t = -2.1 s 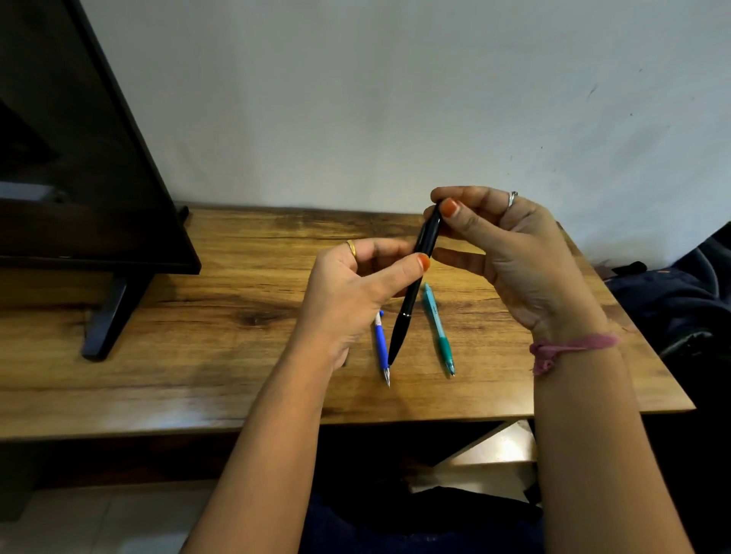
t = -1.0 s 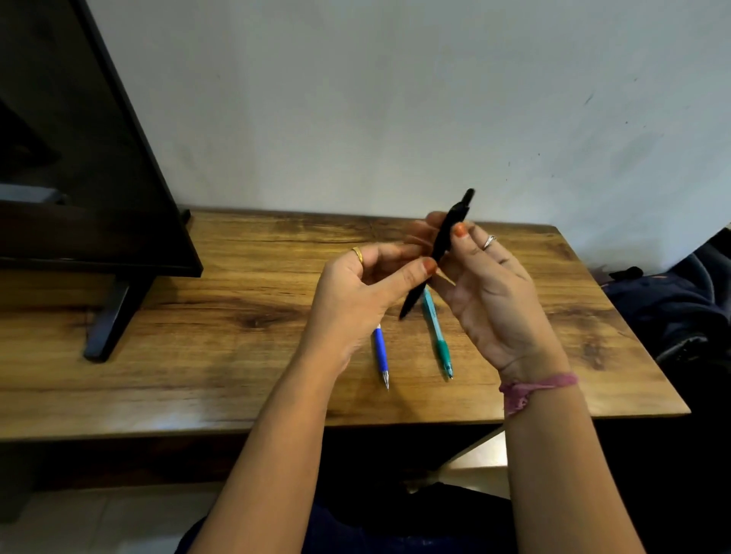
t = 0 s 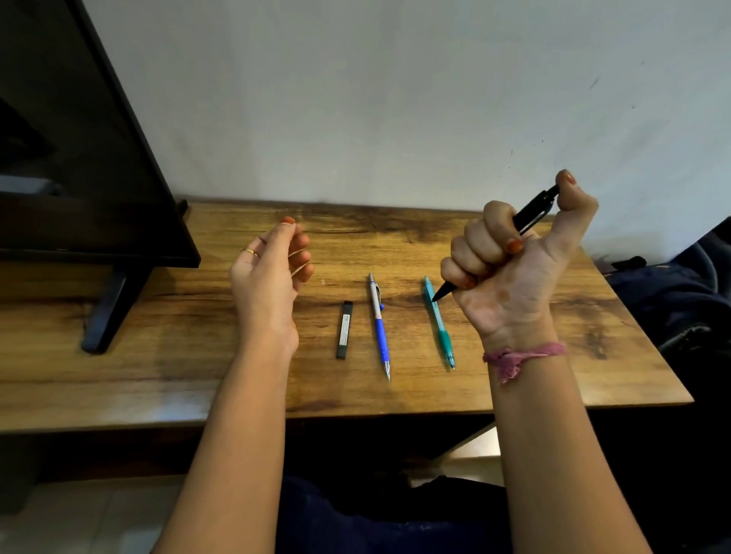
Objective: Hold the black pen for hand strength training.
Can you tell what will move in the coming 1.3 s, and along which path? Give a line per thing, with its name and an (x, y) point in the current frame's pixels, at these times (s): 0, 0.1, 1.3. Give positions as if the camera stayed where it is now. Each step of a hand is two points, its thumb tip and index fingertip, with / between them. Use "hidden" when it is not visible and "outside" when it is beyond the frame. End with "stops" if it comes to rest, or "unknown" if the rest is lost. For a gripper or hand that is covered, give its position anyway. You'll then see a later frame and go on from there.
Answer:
right hand: (561, 179)/(517, 247) (552, 177)/(511, 247) (541, 180)/(516, 250)

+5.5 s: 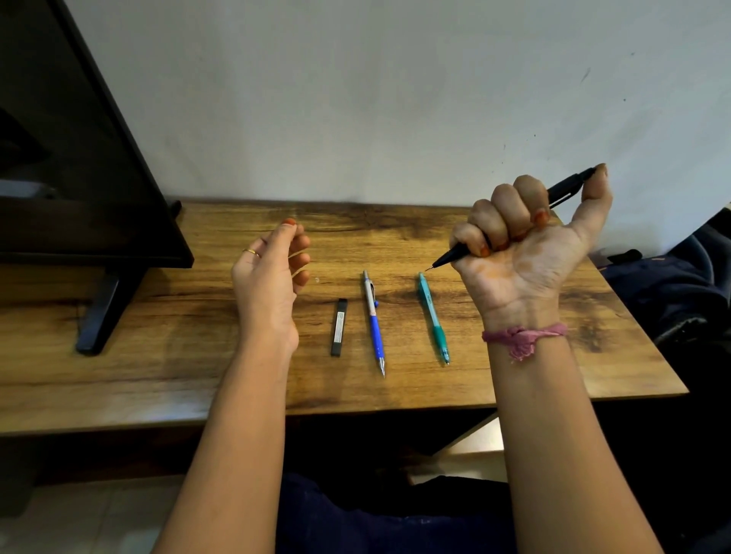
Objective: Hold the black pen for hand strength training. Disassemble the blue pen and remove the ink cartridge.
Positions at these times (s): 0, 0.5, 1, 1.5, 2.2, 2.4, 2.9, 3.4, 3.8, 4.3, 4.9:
black mechanical pencil: (514, 217) (472, 229) (419, 258) (407, 317) (392, 317) stops
blue and silver mechanical pencil: (375, 323) (375, 323) (375, 323) (375, 323) (375, 323) (371, 325) (367, 297) (378, 295) (384, 292) (368, 302) (347, 295)
small silver pencil cap: hidden hidden hidden hidden hidden hidden hidden (380, 225) (390, 221) (402, 210) (371, 275)
tiny pencil eraser plug: hidden hidden hidden hidden hidden hidden hidden hidden hidden (365, 236) (342, 232)
left hand: (291, 221)/(294, 227) (284, 224)/(287, 230) (276, 226)/(280, 230) (277, 226)/(279, 229) (287, 232)/(292, 239) (299, 237)/(303, 244) (370, 263)/(361, 262) (394, 268)/(394, 263) (398, 264)/(400, 261) (381, 264)/(380, 265) (360, 260)/(358, 261)
right hand: (557, 188)/(504, 203) (489, 211)/(488, 209) (427, 244)/(428, 238) (405, 305)/(411, 301) (398, 287)/(407, 294) (361, 309)/(379, 309) (358, 297)/(365, 296) (381, 234)/(373, 233) (388, 228)/(374, 228) (397, 221)/(390, 218) (373, 270)/(379, 273)

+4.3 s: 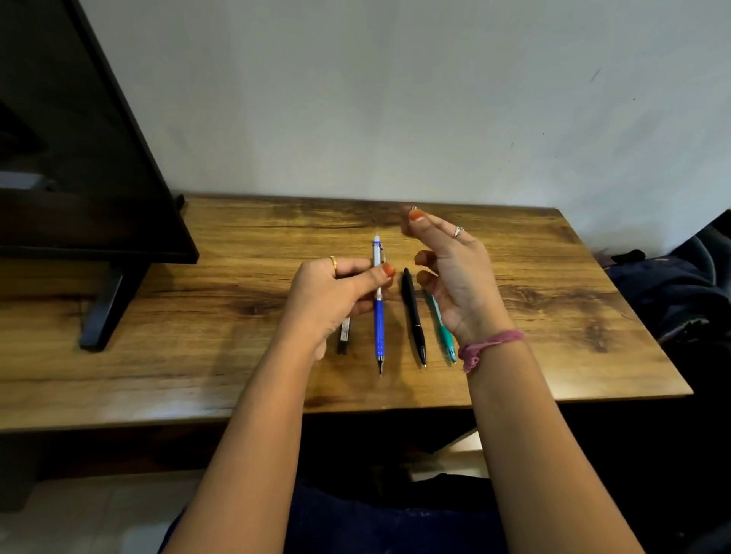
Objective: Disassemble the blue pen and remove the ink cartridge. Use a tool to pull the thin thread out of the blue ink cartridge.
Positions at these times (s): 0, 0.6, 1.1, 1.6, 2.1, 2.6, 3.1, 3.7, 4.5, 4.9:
blue and silver mechanical pencil: (379, 304) (357, 296) (368, 301) (370, 302) (370, 307) (346, 296) (344, 298) (380, 311) (378, 321) (378, 321)
small silver pencil cap: (413, 210) (377, 274) hidden hidden hidden (379, 279) stops
tiny pencil eraser plug: (377, 236) (352, 232) (369, 237) (377, 237) (402, 214) (395, 257) (389, 294) stops
gray pencil lead case with white label: (345, 331) (345, 331) (345, 331) (345, 331) (345, 331) (345, 331) (345, 331) (345, 331) (345, 323) (345, 292)
small black lead case cap: (349, 304) (349, 304) (349, 304) (349, 304) (349, 304) (349, 304) (349, 304) (349, 304) (354, 303) (366, 269)
left hand: (392, 265)/(391, 266) (370, 260)/(368, 261) (384, 271)/(384, 266) (389, 274)/(392, 268) (389, 277)/(388, 274) (359, 260)/(353, 259) (357, 261)/(353, 259) (332, 242)/(325, 251) (356, 316)/(337, 304) (356, 295)/(357, 279)
right hand: (408, 222)/(401, 218) (380, 269)/(386, 273) (371, 242)/(369, 245) (378, 242)/(371, 239) (404, 223)/(398, 220) (393, 280)/(400, 281) (408, 264)/(405, 265) (370, 335)/(379, 346) (391, 296)/(391, 301) (371, 272)/(368, 273)

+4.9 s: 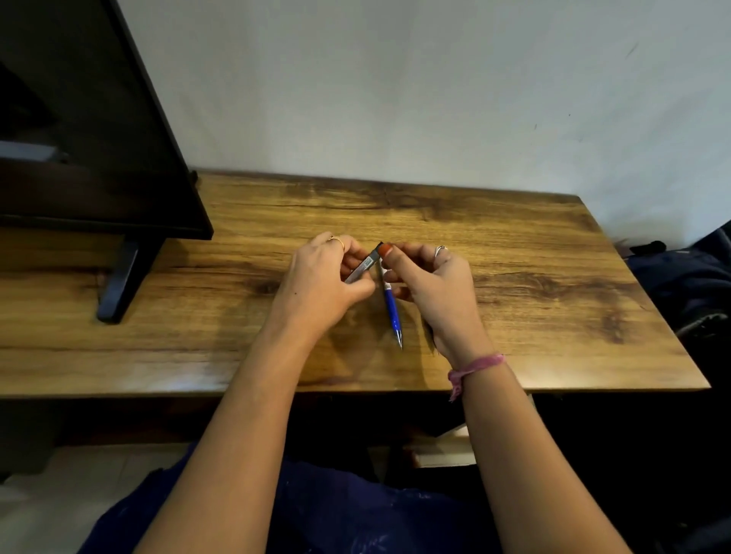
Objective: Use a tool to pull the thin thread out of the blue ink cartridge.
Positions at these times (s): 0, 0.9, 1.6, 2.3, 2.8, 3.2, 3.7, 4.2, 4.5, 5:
gray pencil lead case with white label: (362, 267) (328, 238) (357, 252) (372, 258) (365, 259) (377, 258) (360, 247) (378, 258) (389, 262) (396, 259)
small black lead case cap: (380, 248) (343, 319) stops
left hand: (369, 274)/(370, 258) (331, 245)/(330, 225) (352, 260)/(362, 226) (360, 265)/(376, 236) (360, 264)/(370, 233) (377, 272)/(378, 240) (354, 251)/(365, 231) (357, 262)/(374, 240) (365, 265)/(379, 245) (363, 263)/(382, 243)
right hand: (385, 251)/(382, 252) (343, 311)/(340, 309) (391, 275)/(375, 259) (396, 276)/(382, 263) (401, 259)/(398, 247) (402, 239)/(407, 229) (400, 257)/(392, 245) (396, 272)/(387, 259) (401, 277)/(390, 263) (407, 273)/(400, 259)

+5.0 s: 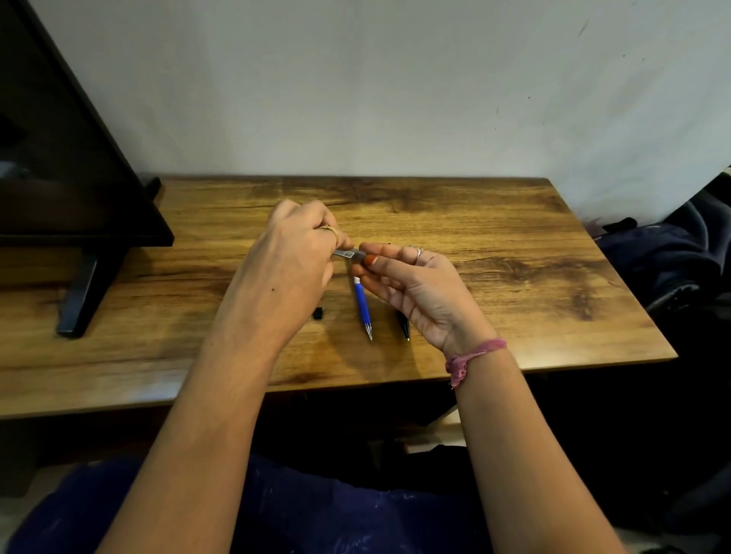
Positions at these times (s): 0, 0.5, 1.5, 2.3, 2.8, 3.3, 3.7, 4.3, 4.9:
gray pencil lead case with white label: (344, 252) (340, 252) (352, 246) (361, 252) (361, 253) (358, 252) (360, 254) (356, 254) hidden
thin pencil lead: hidden hidden (374, 222) (383, 222) (389, 221) (381, 224) (383, 225) (377, 219) (371, 213)
left hand: (321, 259)/(340, 238) (328, 257)/(342, 237) (354, 263)/(351, 234) (366, 267)/(360, 241) (364, 268)/(359, 241) (362, 266)/(359, 241) (365, 269)/(360, 240) (365, 270)/(361, 234) (359, 223)/(367, 226)
right hand: (368, 266)/(361, 252) (369, 259)/(366, 245) (384, 218)/(383, 195) (388, 224)/(399, 198) (383, 225)/(394, 202) (387, 219)/(386, 205) (388, 221)/(389, 199) (377, 224)/(378, 200) (372, 223)/(372, 200)

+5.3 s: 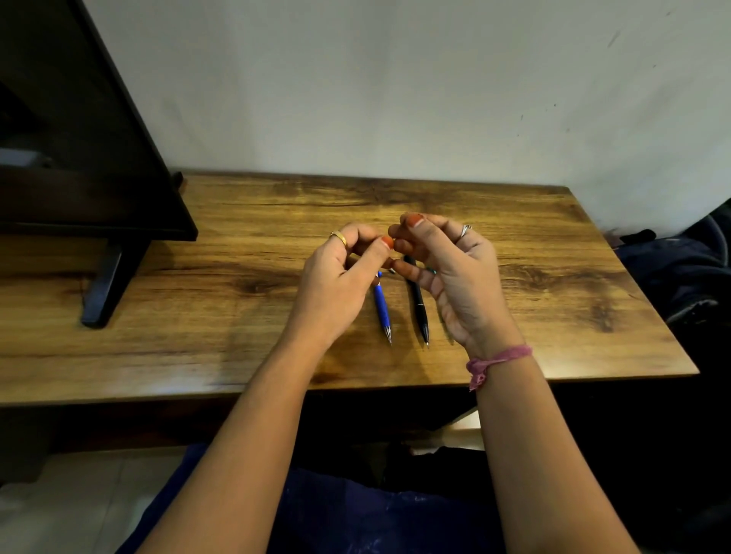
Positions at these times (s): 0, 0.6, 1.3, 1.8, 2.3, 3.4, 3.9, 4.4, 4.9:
gray pencil lead case with white label: hidden hidden hidden hidden hidden (357, 243) (335, 264) (328, 275) (321, 286)
thin pencil lead: (399, 225) (396, 229) (398, 233) (411, 223) hidden (421, 222) (420, 234) (432, 227) (443, 220)
left hand: (387, 236)/(397, 243) (384, 228)/(393, 236) (387, 225)/(398, 231) (382, 220)/(394, 222) (380, 222)/(388, 222) (370, 241)/(361, 221) (344, 262)/(336, 254) (387, 262)/(364, 262) (388, 293)/(372, 296)
right hand: (411, 224)/(404, 224) (413, 222)/(407, 222) (413, 219)/(408, 219) (423, 211)/(417, 213) (452, 198)/(442, 199) (445, 209)/(439, 209) (440, 219)/(433, 221) (458, 213)/(448, 215) (469, 207)/(456, 212)

